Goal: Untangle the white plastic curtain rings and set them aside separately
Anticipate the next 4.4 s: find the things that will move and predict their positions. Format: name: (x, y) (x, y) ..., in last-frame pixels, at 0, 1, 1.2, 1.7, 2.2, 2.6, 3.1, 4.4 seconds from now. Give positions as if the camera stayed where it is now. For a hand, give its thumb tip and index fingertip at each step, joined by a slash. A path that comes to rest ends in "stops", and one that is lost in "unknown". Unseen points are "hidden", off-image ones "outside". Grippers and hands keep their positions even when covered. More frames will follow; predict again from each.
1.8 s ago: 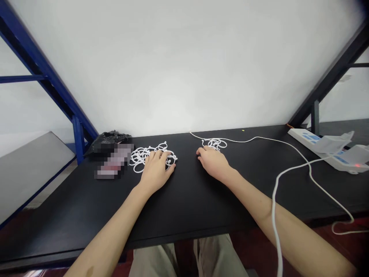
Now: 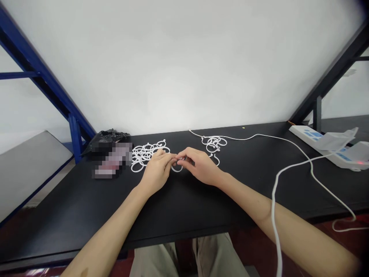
white plastic curtain ring: (177, 165) (179, 163) (179, 163) (176, 161) (174, 156) (167, 160) hidden hidden
white plastic curtain ring: hidden hidden hidden hidden hidden hidden (204, 146) (176, 160)
left hand: (174, 158)/(178, 162) (184, 169)/(183, 158) (184, 168)/(183, 158) (182, 165)/(181, 155) (176, 160)/(176, 149) (166, 158)/(162, 148) (171, 158)/(173, 154) (180, 166)/(179, 162)
right hand: (180, 162)/(176, 159) (180, 158)/(182, 161) (179, 159)/(181, 162) (181, 157)/(182, 159) (185, 156)/(186, 159) (202, 153)/(206, 149) (209, 152)/(202, 148) (180, 161)/(175, 154)

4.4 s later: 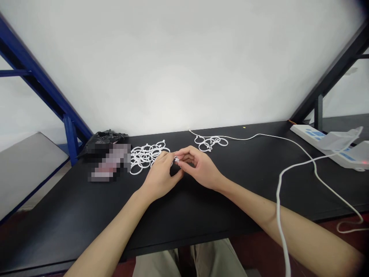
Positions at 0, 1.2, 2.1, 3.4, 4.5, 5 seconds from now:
left hand: (180, 168)/(180, 164) (182, 164)/(182, 156) (182, 166)/(182, 157) (181, 166)/(181, 153) (183, 167)/(181, 156) (171, 163)/(169, 152)
right hand: (180, 163)/(175, 156) (185, 154)/(181, 156) (182, 159)/(178, 158) (187, 162)/(181, 159) (186, 162)/(185, 160) (196, 154)/(198, 148)

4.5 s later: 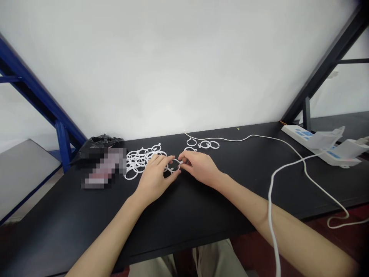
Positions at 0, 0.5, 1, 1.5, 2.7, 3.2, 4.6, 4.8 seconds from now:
white plastic curtain ring: (174, 165) (166, 163) (167, 166) hidden hidden hidden hidden hidden
white plastic curtain ring: (190, 151) (190, 151) (190, 153) (171, 166) (170, 166) (167, 164) hidden hidden
white plastic curtain ring: (205, 144) (205, 144) (205, 144) (205, 144) (205, 144) hidden (171, 168) (171, 169)
left hand: (178, 170)/(177, 159) (167, 167)/(164, 155) (168, 166)/(168, 155) (176, 171)/(176, 158) (175, 170)/(176, 160) (168, 168)/(169, 158) (175, 170)/(174, 158) (176, 171)/(175, 159)
right hand: (181, 165)/(180, 162) (191, 157)/(193, 150) (197, 153)/(195, 150) (179, 166)/(175, 162) (180, 164)/(177, 161) (202, 148)/(200, 147) (178, 162)/(173, 163) (178, 161)/(173, 163)

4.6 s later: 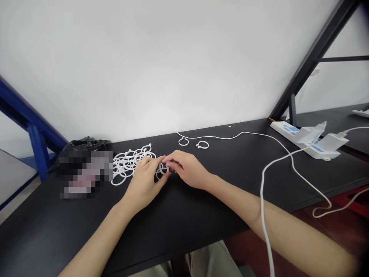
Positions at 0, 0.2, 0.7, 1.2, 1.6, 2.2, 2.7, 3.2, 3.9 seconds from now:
white plastic curtain ring: (183, 142) (183, 142) (183, 142) (182, 146) (181, 148) (164, 154) (166, 163) (167, 164) (154, 163)
left hand: (167, 172)/(165, 159) (167, 172)/(166, 160) (169, 174)/(168, 163) (157, 165)/(154, 152) (157, 166)/(155, 154) (161, 162)/(161, 165) (166, 170)/(168, 175) (167, 170)/(169, 174) (157, 165)/(157, 159)
right hand: (169, 163)/(163, 164) (169, 163)/(163, 165) (171, 162)/(165, 166) (175, 155)/(177, 144) (184, 153)/(181, 154) (171, 164)/(165, 166) (170, 158)/(166, 160) (170, 158)/(167, 163) (190, 150)/(187, 150)

